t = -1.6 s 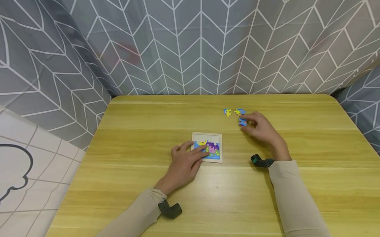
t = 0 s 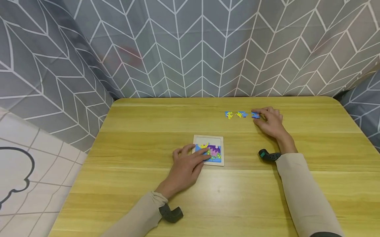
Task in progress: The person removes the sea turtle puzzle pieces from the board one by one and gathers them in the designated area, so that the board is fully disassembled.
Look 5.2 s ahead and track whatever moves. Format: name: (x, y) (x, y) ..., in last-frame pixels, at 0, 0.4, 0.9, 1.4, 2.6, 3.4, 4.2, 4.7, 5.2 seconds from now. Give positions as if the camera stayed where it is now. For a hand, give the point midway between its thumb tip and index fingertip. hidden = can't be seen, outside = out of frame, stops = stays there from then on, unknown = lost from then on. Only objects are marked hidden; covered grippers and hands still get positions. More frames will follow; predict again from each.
right hand: (252, 115) (252, 114) (252, 114) (256, 112) (219, 127) (203, 146) stops

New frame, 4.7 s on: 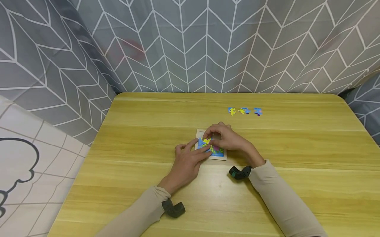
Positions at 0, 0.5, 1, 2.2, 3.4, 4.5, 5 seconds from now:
blue and yellow edge puzzle piece: (204, 142) (204, 142) (203, 142) (203, 140) (232, 121) stops
right hand: (205, 142) (205, 142) (204, 142) (203, 138) (234, 121) stops

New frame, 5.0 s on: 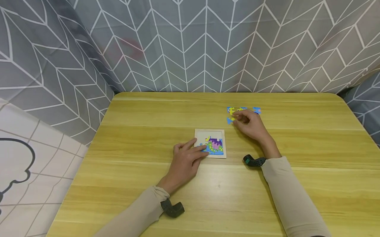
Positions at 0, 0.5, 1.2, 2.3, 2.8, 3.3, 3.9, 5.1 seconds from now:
yellow, green and purple center puzzle piece: (210, 142) (210, 142) (210, 142) (209, 140) (210, 139) (209, 140) (210, 137) (240, 122)
right hand: (232, 119) (217, 130) (210, 139) (210, 139) (208, 140) (208, 141) (211, 139) (242, 123)

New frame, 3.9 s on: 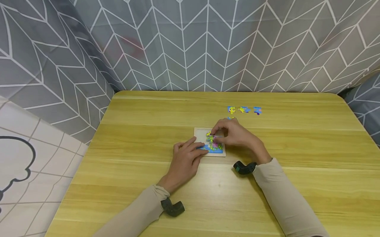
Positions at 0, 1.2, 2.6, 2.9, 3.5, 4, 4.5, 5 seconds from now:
yellow, green and purple center puzzle piece: (211, 137) (241, 121) (245, 121) stops
right hand: (212, 139) (242, 123) (246, 122) (246, 122) (245, 123) (245, 122) (244, 118) (221, 138)

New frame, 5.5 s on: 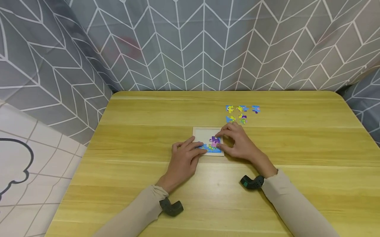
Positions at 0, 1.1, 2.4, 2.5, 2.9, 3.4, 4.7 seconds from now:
purple turtle shell puzzle piece: (215, 140) (215, 139) (215, 138) (215, 138) (214, 139) (215, 138) (247, 120)
right hand: (215, 143) (215, 140) (213, 139) (214, 139) (214, 140) (215, 139) (245, 121)

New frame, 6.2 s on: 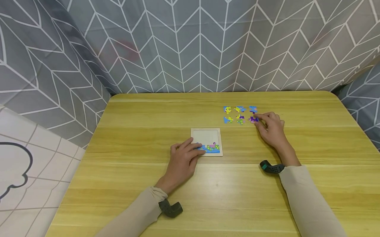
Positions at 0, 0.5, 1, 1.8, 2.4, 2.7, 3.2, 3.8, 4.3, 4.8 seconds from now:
right hand: (254, 118) (254, 118) (254, 118) (219, 134) (207, 143) stops

